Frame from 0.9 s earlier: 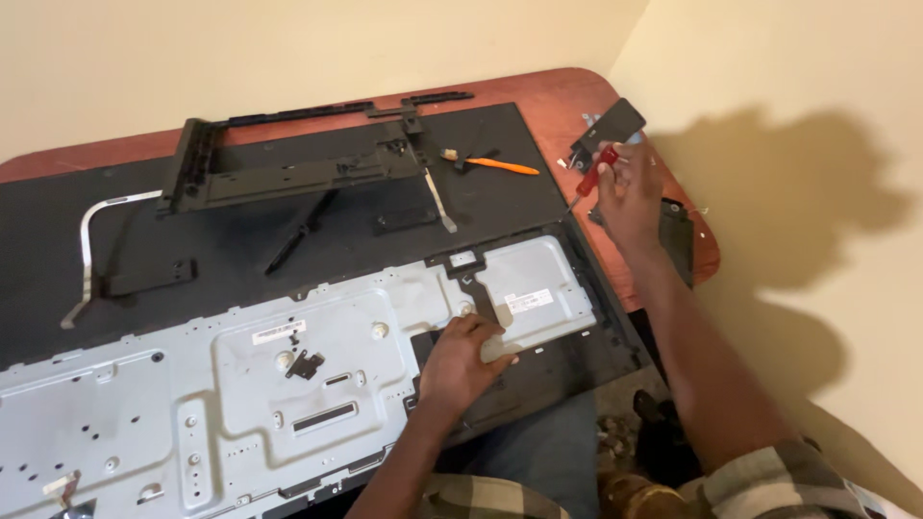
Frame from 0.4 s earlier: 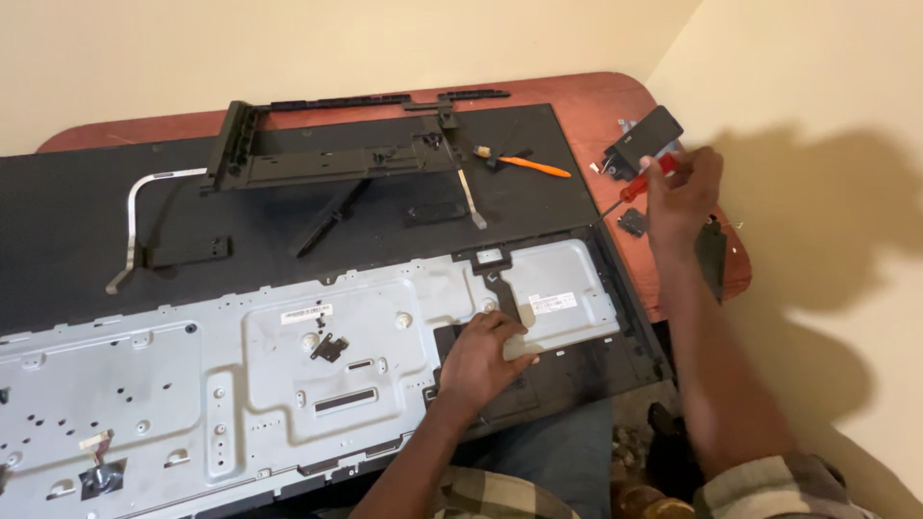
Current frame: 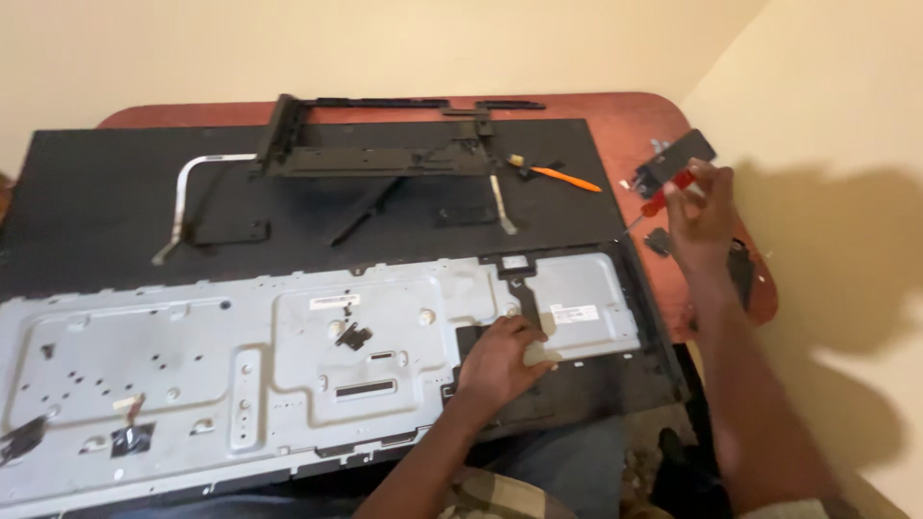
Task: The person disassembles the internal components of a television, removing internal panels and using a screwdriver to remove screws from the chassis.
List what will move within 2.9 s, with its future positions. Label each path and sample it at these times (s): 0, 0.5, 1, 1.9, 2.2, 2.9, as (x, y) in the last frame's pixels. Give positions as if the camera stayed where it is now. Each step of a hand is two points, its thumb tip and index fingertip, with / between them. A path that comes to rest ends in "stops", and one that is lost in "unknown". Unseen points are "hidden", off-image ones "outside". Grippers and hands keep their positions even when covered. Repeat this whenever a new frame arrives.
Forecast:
left hand: (551, 365)/(543, 336) (549, 367)/(541, 340) (572, 281)/(575, 277) (583, 263)/(572, 252) stops
right hand: (666, 192)/(694, 178) (667, 187)/(694, 190) (650, 191)/(682, 169) (650, 200)/(682, 180) (645, 215)/(686, 194) (658, 200)/(694, 187)

